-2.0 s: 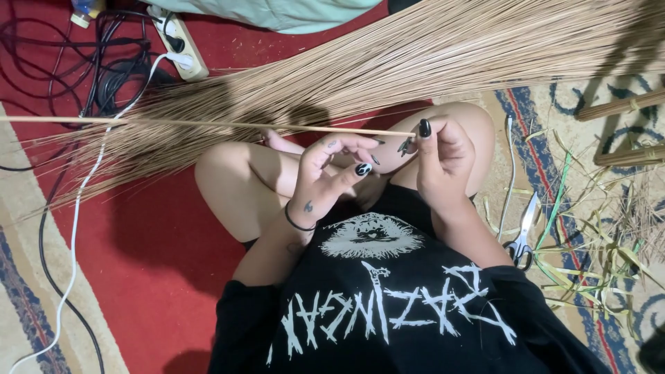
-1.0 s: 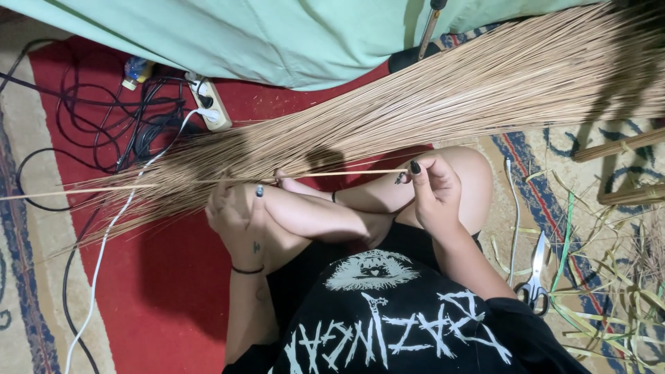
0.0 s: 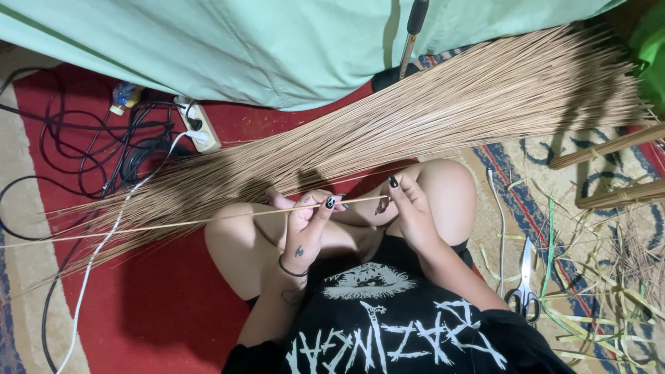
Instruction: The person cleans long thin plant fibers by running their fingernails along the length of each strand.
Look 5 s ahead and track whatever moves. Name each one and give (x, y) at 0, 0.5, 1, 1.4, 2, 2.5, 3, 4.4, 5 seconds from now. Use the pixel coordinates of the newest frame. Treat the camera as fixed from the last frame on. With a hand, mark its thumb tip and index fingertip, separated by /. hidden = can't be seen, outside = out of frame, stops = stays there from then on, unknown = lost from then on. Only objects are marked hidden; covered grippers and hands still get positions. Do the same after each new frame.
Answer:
long thin tan plant fiber strand: (197, 221) (209, 243) (232, 289) (231, 320) (241, 304) (246, 276) (245, 273) (287, 262) (322, 266)
left hand: (330, 199)/(339, 200) (341, 226)/(347, 222) (351, 270)/(361, 273) (363, 290)/(372, 292) (350, 274)/(356, 269) (344, 262)/(347, 260) (352, 259)/(358, 267) (325, 258)/(335, 256) (332, 266)/(342, 267)
right hand: (392, 179)/(384, 197) (390, 210)/(389, 223) (412, 247)/(409, 275) (422, 267)/(420, 292) (417, 244)/(404, 268) (407, 251)/(398, 263) (400, 248)/(400, 275) (393, 239)/(390, 256) (387, 246)/(382, 261)

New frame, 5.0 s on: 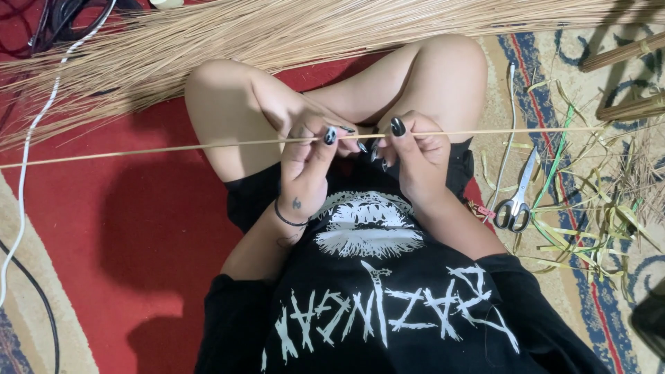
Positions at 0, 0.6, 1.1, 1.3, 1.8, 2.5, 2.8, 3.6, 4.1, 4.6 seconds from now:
long thin tan plant fiber strand: (312, 139) (337, 138) (334, 129) (334, 135) (343, 118) (357, 68) (365, 68) (383, 82) (409, 100) (431, 97)
left hand: (326, 135)/(339, 139) (326, 140)/(341, 143) (284, 126)/(307, 129) (313, 132)/(334, 134) (282, 117)/(299, 117) (267, 78)/(280, 73) (260, 67)/(271, 69) (269, 80)/(285, 73) (314, 85)/(328, 85) (301, 86)/(318, 84)
right hand: (398, 122)/(388, 144) (395, 126)/(389, 141) (431, 112)/(418, 124) (399, 121)/(390, 134) (424, 102)/(416, 115) (447, 48)/(444, 58) (447, 49)/(444, 56) (432, 69)/(427, 74) (442, 88)/(434, 103) (485, 85)/(474, 99)

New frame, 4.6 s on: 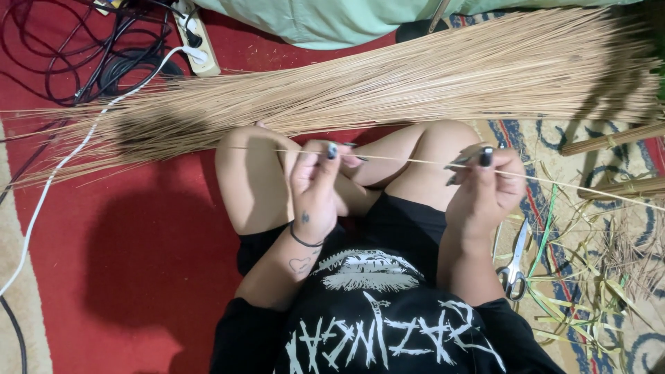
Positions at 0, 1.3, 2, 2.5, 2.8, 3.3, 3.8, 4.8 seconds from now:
long thin tan plant fiber strand: (442, 164) (454, 140) (451, 145) (455, 158) (454, 167) (432, 171) (396, 169) (365, 176)
left hand: (332, 147)/(346, 147) (294, 133)/(308, 132) (305, 135)/(329, 146) (277, 140)/(293, 148) (307, 147)/(322, 160) (287, 156)/(299, 163) (321, 155)/(335, 162) (343, 163)/(354, 174)
right hand: (487, 158)/(477, 168) (495, 136)/(492, 137) (473, 136)/(473, 142) (474, 151)/(471, 155) (439, 160)/(439, 165) (446, 162)/(442, 168) (417, 165)/(416, 166) (408, 169)/(410, 173)

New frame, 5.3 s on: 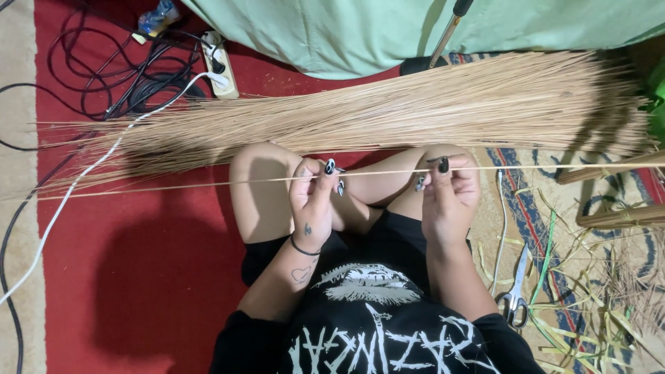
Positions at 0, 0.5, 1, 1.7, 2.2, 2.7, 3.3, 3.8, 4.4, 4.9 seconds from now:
long thin tan plant fiber strand: (353, 175) (346, 183) (323, 167) (303, 176) (271, 171) (236, 189) (247, 161) (281, 171) (315, 174) (335, 177)
left hand: (330, 165)/(335, 183) (361, 168)/(364, 171) (335, 160)/(339, 164) (324, 175)/(320, 175) (323, 157)/(336, 186) (381, 185)/(376, 189) (334, 157)/(351, 165) (343, 167)/(356, 173) (341, 169)/(353, 172) (345, 172)/(355, 171)
right hand: (442, 166)/(440, 168) (410, 172)/(407, 175) (448, 162)/(447, 166) (417, 169)/(416, 171) (446, 167)/(438, 171) (415, 178)/(397, 191) (464, 171)/(436, 171) (435, 180)/(419, 182) (442, 177)/(427, 180) (422, 180)/(406, 181)

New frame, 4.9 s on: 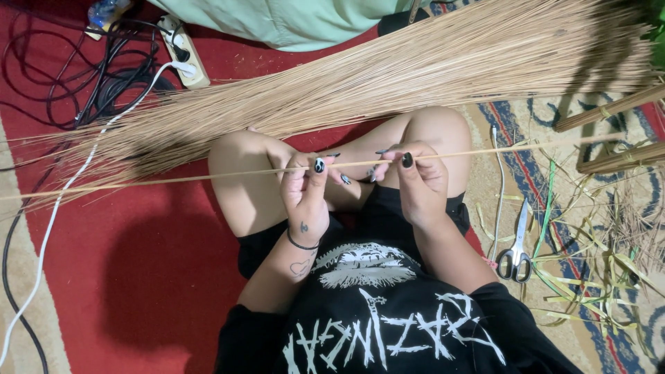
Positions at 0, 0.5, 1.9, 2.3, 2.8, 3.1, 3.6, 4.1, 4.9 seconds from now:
long thin tan plant fiber strand: (312, 167) (337, 155) (339, 168) (350, 176) (357, 185) (358, 171) (370, 176) (398, 174) (394, 178)
left hand: (320, 161)/(333, 157) (286, 158)/(303, 152) (292, 164)/(310, 160) (303, 174)/(318, 171) (307, 176)/(332, 189) (307, 167)/(322, 163) (290, 166)/(318, 164) (313, 166)/(325, 162) (347, 171)/(346, 169)
right hand: (405, 157)/(389, 160) (439, 143)/(426, 149) (399, 167)/(388, 170) (409, 170)/(401, 178) (381, 183)/(375, 186) (403, 176)/(398, 167) (397, 168)/(395, 175) (379, 181)/(383, 172) (388, 174)/(390, 171)

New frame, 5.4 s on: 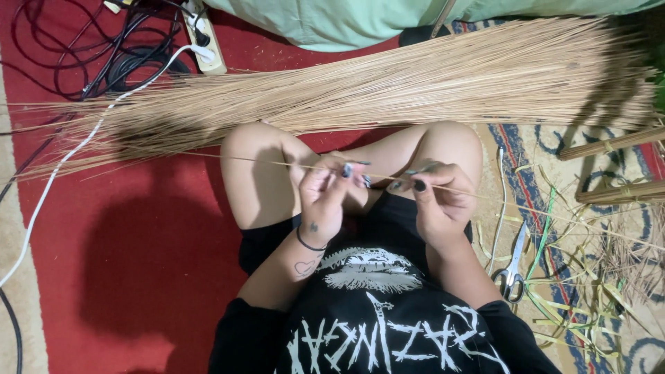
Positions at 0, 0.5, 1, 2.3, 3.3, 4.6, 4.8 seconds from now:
long thin tan plant fiber strand: (421, 183) (446, 189) (450, 182) (434, 181) (453, 175) (462, 173) (443, 182)
left hand: (350, 164)/(359, 163) (327, 158)/(335, 158) (325, 159)/(336, 157) (300, 158)/(321, 172) (258, 158)/(281, 161) (255, 146)/(268, 138) (282, 143)/(289, 133)
right hand: (412, 177)/(412, 180) (426, 178)/(423, 182) (426, 171)/(428, 176) (390, 173)/(387, 177) (391, 163)/(390, 168) (421, 154)/(415, 152) (422, 155)/(418, 156)

